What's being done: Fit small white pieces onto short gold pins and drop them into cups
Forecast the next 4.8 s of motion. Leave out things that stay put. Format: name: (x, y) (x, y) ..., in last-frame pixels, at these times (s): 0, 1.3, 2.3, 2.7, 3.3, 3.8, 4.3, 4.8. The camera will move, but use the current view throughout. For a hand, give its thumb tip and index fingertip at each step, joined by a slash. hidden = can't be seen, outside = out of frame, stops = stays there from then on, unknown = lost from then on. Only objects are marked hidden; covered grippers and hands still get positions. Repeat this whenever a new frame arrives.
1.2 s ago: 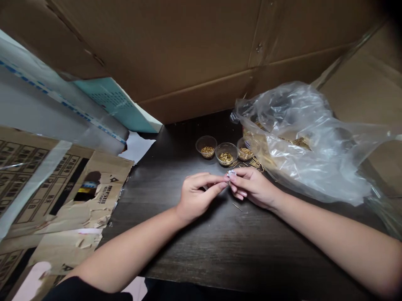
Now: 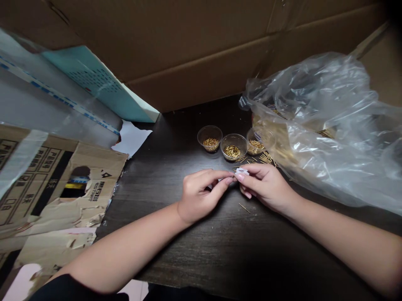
small crumpled white piece: (242, 172) (246, 172) (248, 177) (246, 178) (242, 181) (240, 180) (241, 178) (244, 180)
small crumpled white piece: hidden (217, 176) (232, 183) (232, 184) (231, 186) (229, 186) (231, 185) (226, 186)
left hand: (232, 180)/(235, 178) (228, 180)/(232, 169) (234, 180)/(238, 177) (233, 180)/(236, 179) (231, 182)/(233, 184) (231, 183)/(231, 187) (232, 182)/(233, 186) (233, 184)/(232, 189)
right hand: (235, 177)/(235, 184) (238, 175)/(239, 180) (240, 180)/(240, 184) (240, 181)/(240, 185) (237, 183)/(236, 187) (236, 182)/(237, 188) (235, 181)/(239, 188) (238, 181)/(250, 195)

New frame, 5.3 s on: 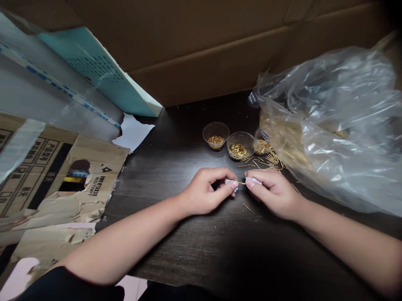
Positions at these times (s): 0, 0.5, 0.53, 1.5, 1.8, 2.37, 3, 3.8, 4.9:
small crumpled white piece: (253, 181) (252, 182) (252, 182) (246, 187) (252, 179) (256, 171) (286, 172) hidden hidden
small crumpled white piece: (232, 185) (232, 189) (232, 189) (230, 183) (230, 182) (221, 176) (221, 173) hidden hidden
short gold pin: (242, 183) (242, 186) (242, 186) (240, 189) (242, 181) (237, 174) (250, 178) hidden hidden
left hand: (240, 186)/(238, 190) (238, 190)/(238, 195) (238, 191)/(238, 195) (237, 193)/(238, 195) (234, 183)/(242, 176) (233, 177)/(232, 179) (230, 175)/(233, 167) (229, 173)/(232, 176) (226, 178)/(231, 179)
right hand: (244, 181)/(259, 197) (243, 183)/(262, 195) (243, 183)/(263, 195) (243, 189)/(259, 200) (245, 180)/(262, 192) (255, 176)/(242, 169) (264, 190)/(256, 184) (276, 143)/(274, 150) (236, 171)/(238, 170)

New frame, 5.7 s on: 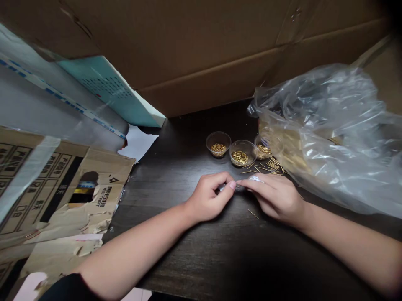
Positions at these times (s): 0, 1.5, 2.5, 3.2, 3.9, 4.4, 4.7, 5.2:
small crumpled white piece: (255, 178) hidden hidden (251, 184) (242, 186) (244, 194) stops
left hand: (237, 184)/(233, 194) (241, 190)/(243, 191) (244, 192)/(245, 195) (242, 190)/(241, 196) (239, 192)/(232, 200) (241, 199)/(235, 199) (243, 156)/(239, 159) (240, 150)/(241, 154)
right hand: (252, 189)/(238, 184) (253, 189)/(248, 183) (248, 191)/(242, 190) (252, 188)/(243, 164) (245, 189)/(238, 188) (246, 196)/(246, 201) (247, 195)/(245, 198) (249, 194)/(244, 196)

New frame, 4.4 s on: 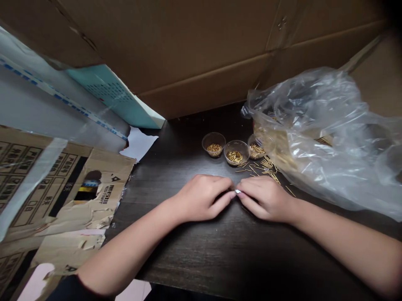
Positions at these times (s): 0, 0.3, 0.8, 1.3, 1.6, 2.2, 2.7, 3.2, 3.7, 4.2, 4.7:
small crumpled white piece: (237, 191) (238, 189) (238, 189) (259, 178) (255, 181) (250, 187) (257, 177) (253, 183) (250, 184) (245, 181) (252, 181)
small crumpled white piece: hidden hidden hidden (219, 167) (223, 170) (230, 175) (236, 179) (238, 185) stops
short gold pin: (234, 188) (233, 189) (234, 188) (250, 175) (247, 176) (245, 179) (249, 175) (244, 180) (242, 179) (238, 180) (242, 182)
left hand: (234, 196)/(228, 196) (236, 156)/(232, 159) (234, 150)/(235, 154) (249, 163)/(240, 166) (247, 168)/(242, 182) (243, 173)/(242, 187) (240, 178)/(237, 174) (242, 185)/(239, 181) (239, 183)/(237, 183) (236, 184)/(235, 187) (239, 184)/(240, 186)
right hand: (239, 194)/(240, 199) (239, 192)/(238, 196) (241, 192)/(237, 194) (253, 180)/(248, 175) (252, 183)/(245, 176) (248, 190)/(242, 183) (249, 178)/(246, 177) (244, 184)/(243, 184) (243, 184)/(241, 185) (241, 182)/(237, 182) (244, 182)/(248, 192)

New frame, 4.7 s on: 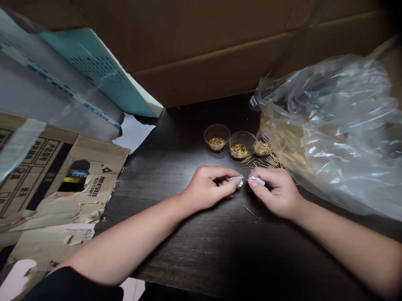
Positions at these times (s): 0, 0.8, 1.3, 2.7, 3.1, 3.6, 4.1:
small crumpled white piece: (258, 180) (255, 184) (255, 183) (254, 184) (253, 184) (247, 186) (246, 187)
short gold pin: (247, 180) (243, 184) (244, 184) (244, 184) (244, 184) stops
left hand: (244, 182)/(243, 184) (242, 187)/(242, 188) (244, 188)/(243, 190) (244, 185)/(242, 189) (244, 185)/(242, 189) (238, 187)/(241, 188) (232, 189)/(241, 190)
right hand: (249, 180)/(253, 190) (246, 185)/(255, 195) (247, 185)/(253, 195) (248, 186)/(249, 195) (246, 186)/(247, 195) (246, 188)/(252, 198) (244, 190)/(254, 201)

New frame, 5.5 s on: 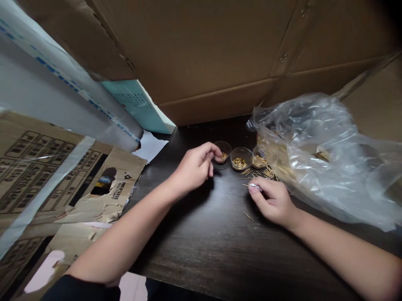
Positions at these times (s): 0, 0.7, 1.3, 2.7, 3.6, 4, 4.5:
small crumpled white piece: hidden hidden hidden (226, 189) (243, 189) stops
left hand: (214, 153)/(221, 157) (218, 159)/(222, 154) (226, 150)/(227, 153) (243, 191)/(241, 192) (250, 191)/(245, 188) (251, 192)/(246, 187) (252, 191)/(249, 188)
right hand: (250, 188)/(252, 196) (247, 189)/(250, 196) (250, 184)/(249, 187) (246, 189)/(245, 190) (252, 189)/(252, 190) (251, 188)/(250, 189) (250, 189)/(249, 188)

